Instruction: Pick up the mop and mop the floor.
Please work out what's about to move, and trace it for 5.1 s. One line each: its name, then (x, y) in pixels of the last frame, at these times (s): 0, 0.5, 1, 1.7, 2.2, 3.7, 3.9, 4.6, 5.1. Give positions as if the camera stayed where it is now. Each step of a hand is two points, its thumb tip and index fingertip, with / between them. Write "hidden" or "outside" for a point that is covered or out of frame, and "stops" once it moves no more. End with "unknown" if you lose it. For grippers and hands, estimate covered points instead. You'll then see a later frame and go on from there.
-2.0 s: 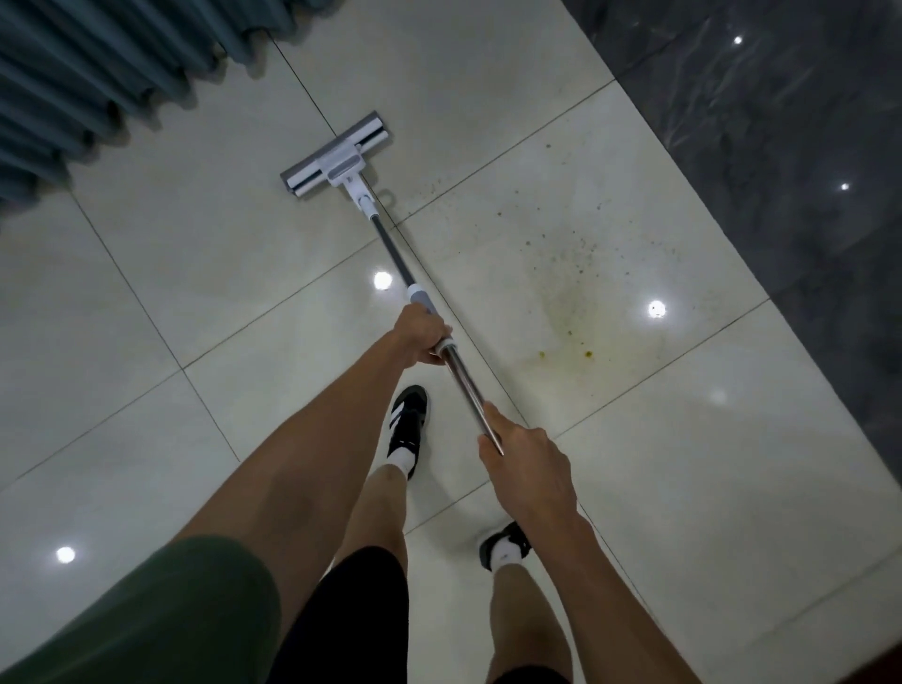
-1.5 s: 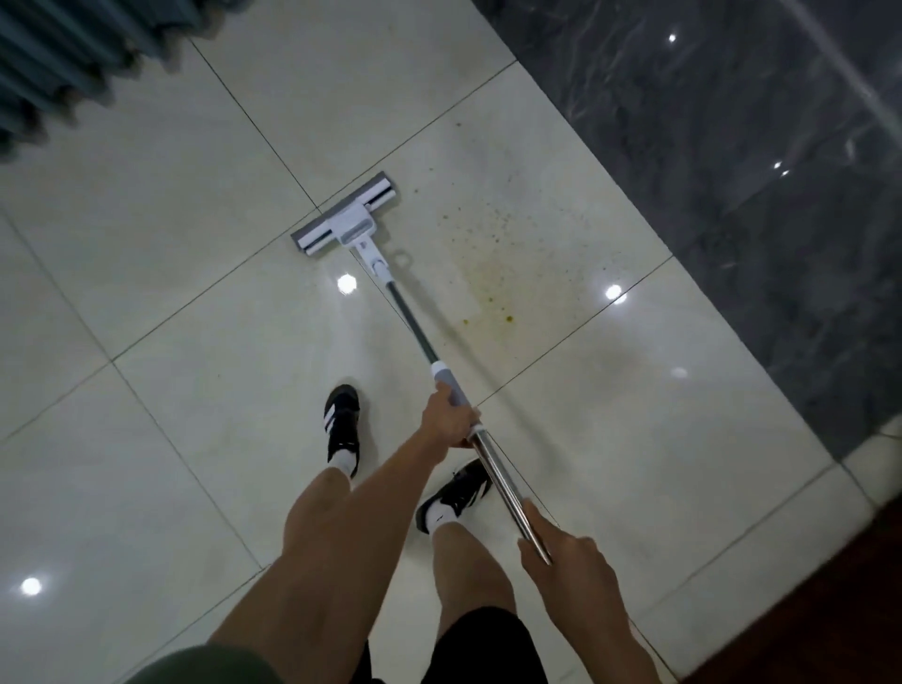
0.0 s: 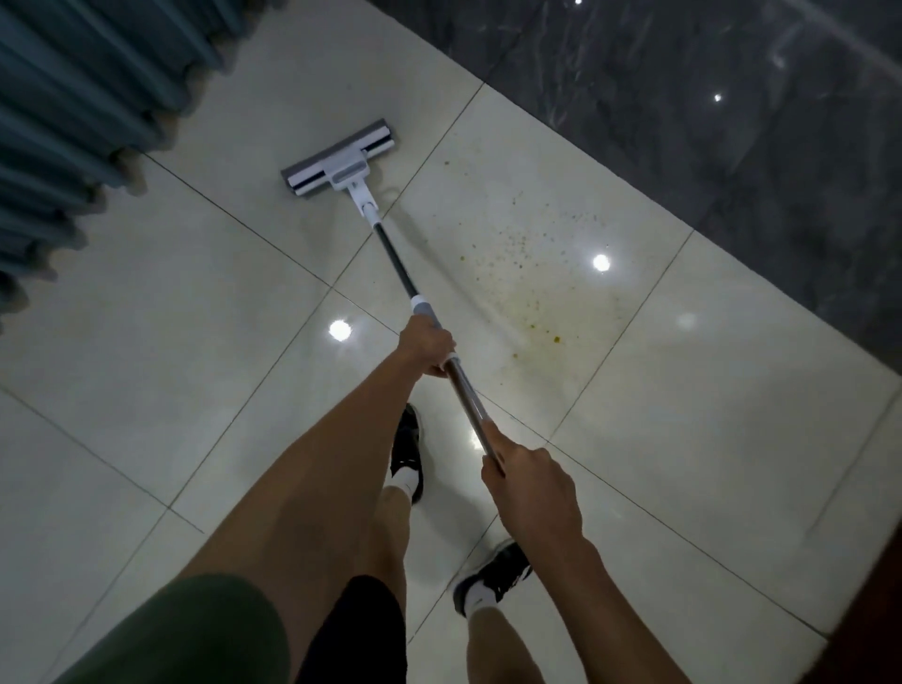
white and gray mop with metal handle: (420, 305) (525, 477) (555, 527) (410, 247) (369, 128) (598, 424) (585, 378) (511, 145) (530, 228)
left hand: (454, 346)/(446, 342) (549, 512)/(544, 508) (578, 561)/(559, 542) (446, 302)/(428, 289) (402, 183)/(387, 177) (608, 469)/(580, 424) (596, 428)/(562, 377) (521, 207)/(515, 184) (535, 279)/(533, 264)
right hand: (490, 452)/(487, 409) (609, 672)/(609, 619) outside/(653, 681) (481, 413)/(482, 375) (419, 245)/(423, 236) (653, 628)/(648, 583) (635, 577)/(631, 536) (539, 284)/(543, 272) (550, 374)/(558, 351)

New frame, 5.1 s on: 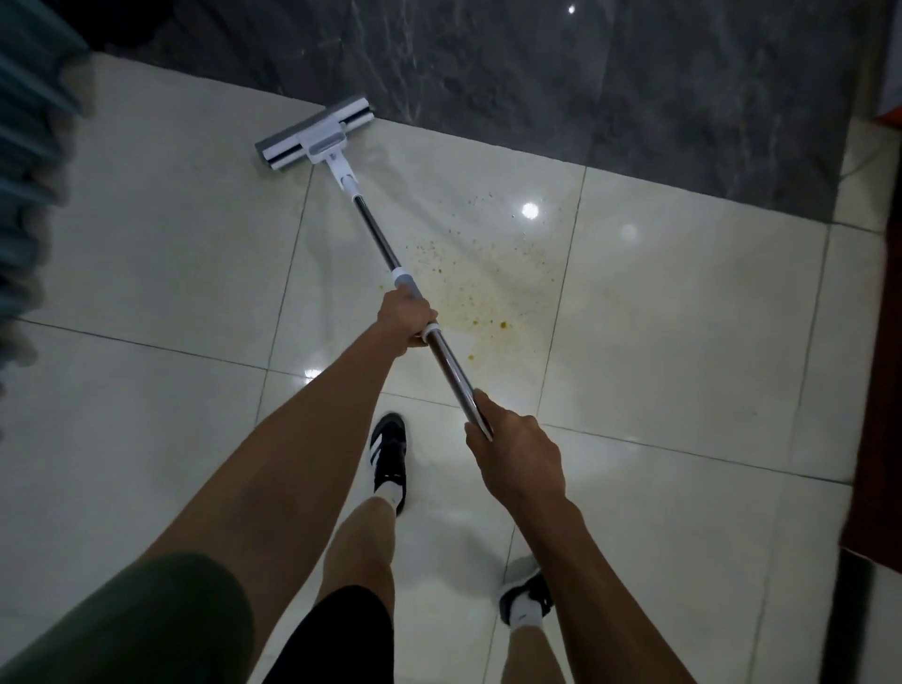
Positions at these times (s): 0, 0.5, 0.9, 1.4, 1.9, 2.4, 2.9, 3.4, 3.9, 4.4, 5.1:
white and gray mop with metal handle: (400, 275) (572, 435) (651, 503) (583, 430) (436, 441) (417, 533) (400, 566) (478, 453) (605, 254) (550, 295) (499, 318)
left hand: (434, 313)/(423, 301) (585, 453)/(582, 445) (671, 527)/(654, 519) (623, 459)/(558, 428) (498, 435)/(460, 430) (470, 491)/(434, 504) (449, 506)/(440, 509) (511, 410)/(500, 418) (630, 228)/(625, 241) (578, 272)/(568, 281) (520, 296)/(514, 304)
right hand: (473, 418)/(475, 387) (682, 583)/(667, 543) outside/(780, 638) (753, 597)/(729, 532) (638, 505)/(594, 468) (613, 507)/(563, 489) (568, 513)/(521, 500) (639, 380)/(596, 370) (804, 148)/(755, 149) (733, 208)/(687, 208) (677, 237)/(633, 241)

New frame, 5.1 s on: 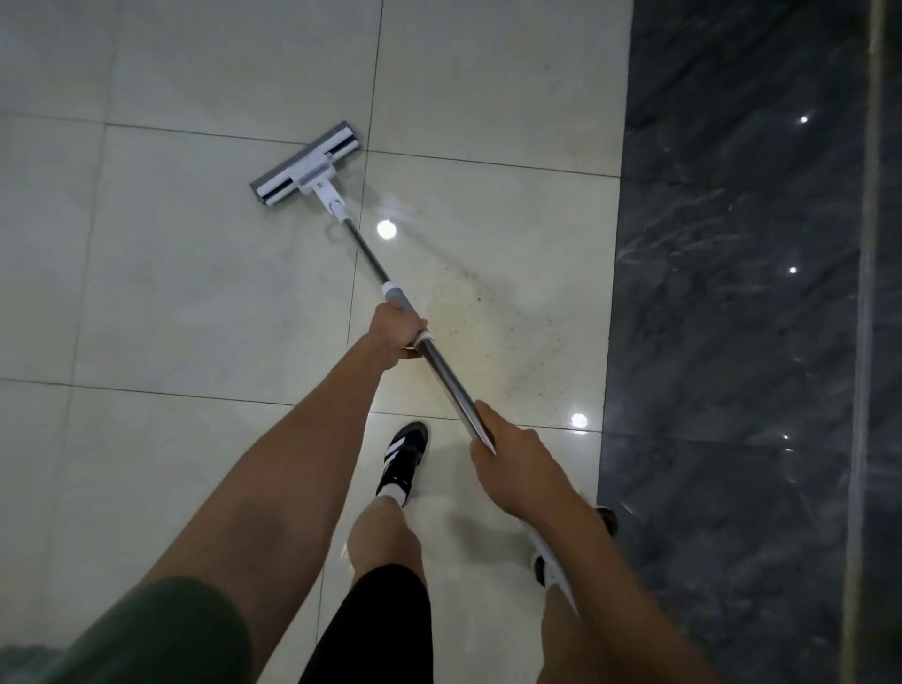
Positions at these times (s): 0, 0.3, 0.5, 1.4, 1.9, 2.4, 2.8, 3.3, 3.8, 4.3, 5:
white and gray mop with metal handle: (390, 289) (503, 360) (586, 415) (527, 361) (565, 400) (775, 530) (760, 508) (604, 398) (590, 352) (747, 432) (896, 521)
left hand: (425, 324)/(416, 318) (522, 385)/(519, 383) (607, 439)/(594, 432) (547, 381)/(527, 360) (583, 417)/(562, 405) (778, 533)/(754, 526) (751, 514)/(738, 505) (607, 413)/(604, 404) (596, 367)/(592, 367) (747, 444)/(724, 440) (880, 527)/(851, 512)
right hand: (475, 434)/(473, 401) (613, 505)/(601, 464) (731, 579)/(705, 539) (647, 489)/(632, 449) (692, 537)/(673, 491) outside outside (750, 505)/(723, 465) (751, 456)/(723, 417) outside/(884, 518) outside

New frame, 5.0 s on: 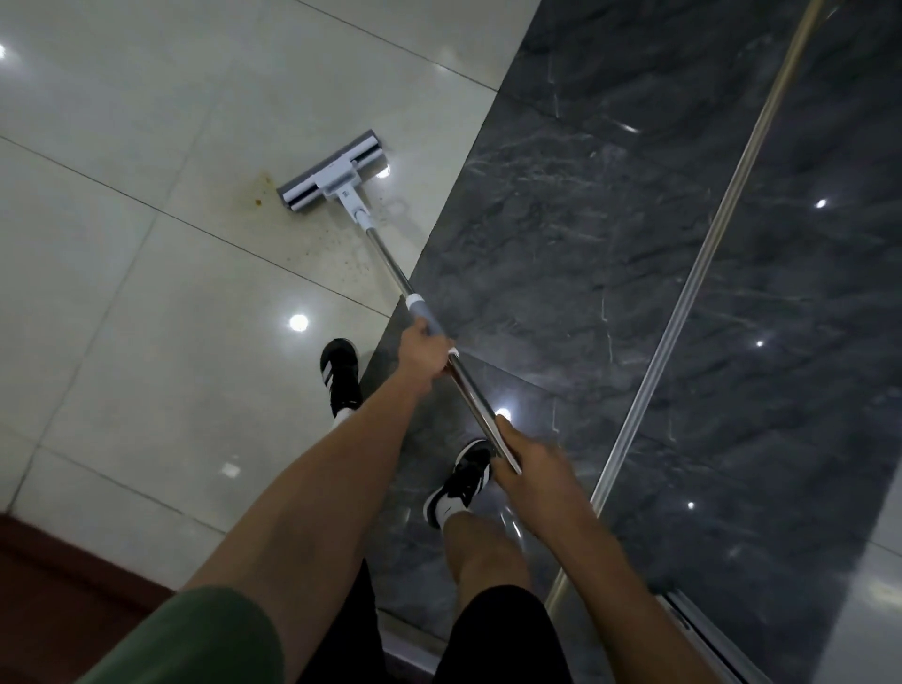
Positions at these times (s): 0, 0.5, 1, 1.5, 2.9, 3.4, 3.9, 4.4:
white and gray mop with metal handle: (414, 300) (346, 221) (188, 60) (136, 69) (225, 84) (189, 49) (387, 14) outside
left hand: (448, 346)/(439, 334) (387, 269)/(358, 251) (245, 116)/(228, 107) (203, 122)/(192, 119) (290, 128)/(265, 133) (257, 89)/(234, 95) (442, 50)/(426, 37) outside/(462, 29)
right hand: (492, 454)/(486, 417) (416, 356)/(416, 317) (249, 155)/(257, 124) (216, 134)/(219, 118) (344, 108)/(325, 98) (323, 59)/(288, 43) outside outside

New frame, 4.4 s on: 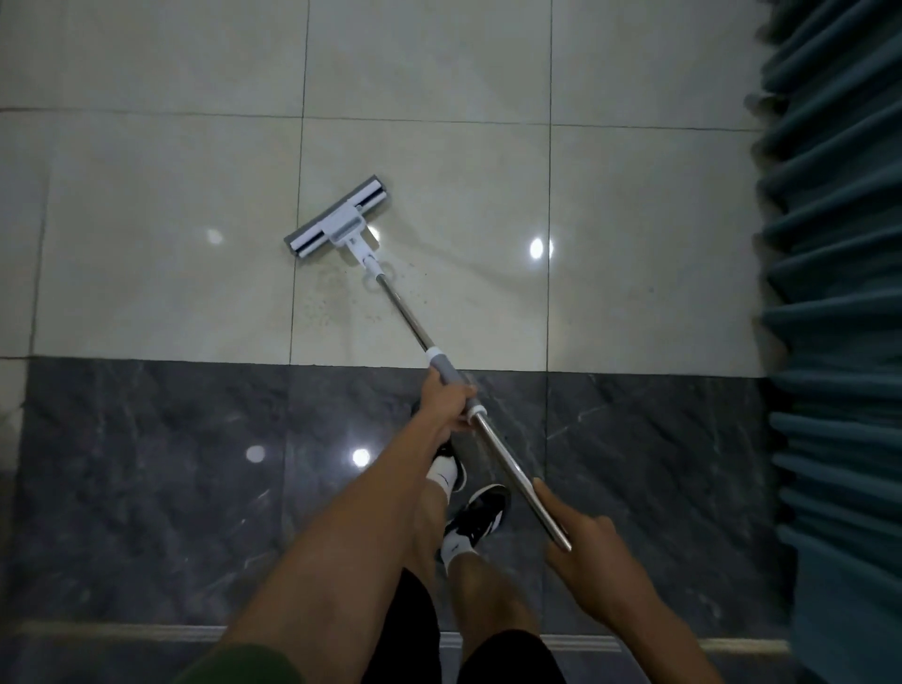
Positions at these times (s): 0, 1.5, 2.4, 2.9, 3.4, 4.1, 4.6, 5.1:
white and gray mop with metal handle: (434, 354) (365, 337) (405, 222) (412, 159) (453, 69) (481, 43) (395, 77) outside
left hand: (476, 391)/(449, 373) (415, 334)/(386, 352) (456, 215)/(421, 249) (453, 152)/(426, 196) (466, 87)/(462, 108) (513, 43)/(491, 92) (422, 77)/(408, 126) outside/(476, 4)
right hand: (554, 544)/(530, 472) (536, 340)/(496, 324) (579, 168)/(535, 165) (576, 80)/(531, 86) outside outside outside outside

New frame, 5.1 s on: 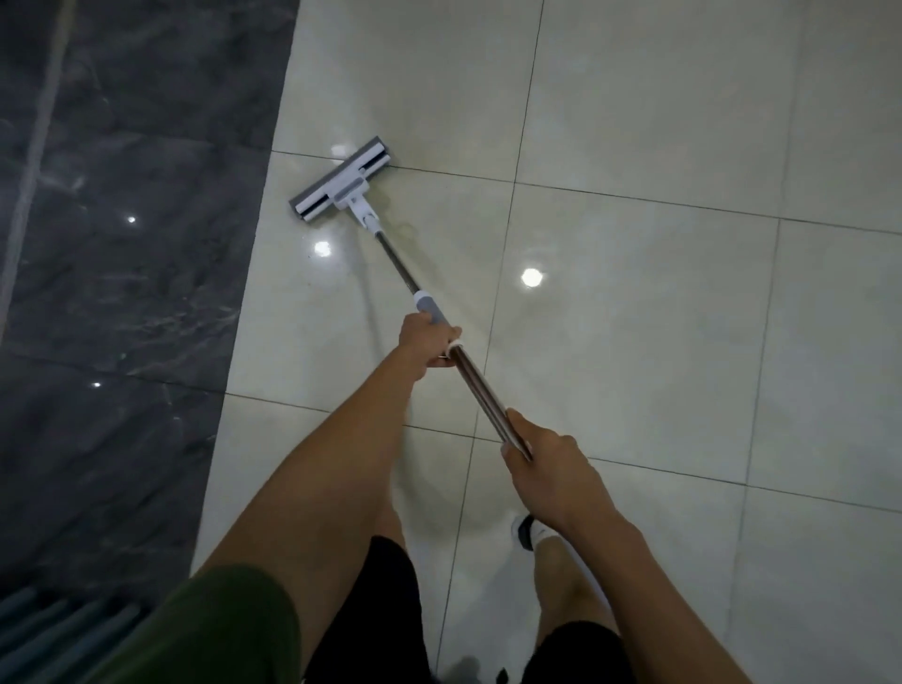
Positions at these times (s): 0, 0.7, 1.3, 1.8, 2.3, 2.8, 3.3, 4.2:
white and gray mop with metal handle: (423, 298) (476, 328) (352, 245) (336, 254) (582, 248) (656, 223) (518, 172) (813, 84)
left hand: (461, 332)/(436, 325) (510, 357)/(475, 342) (403, 273)/(374, 267) (386, 270)/(376, 273) (622, 260)/(594, 271) (691, 245)/(647, 252) (546, 192)/(522, 203) (843, 94)/(786, 129)
right hand: (507, 434)/(503, 402) (592, 474)/(574, 433) (469, 354)/(450, 319) (457, 323)/(438, 298) (781, 283)/(743, 260) (873, 259)/(828, 232) (681, 189)/(649, 175) outside

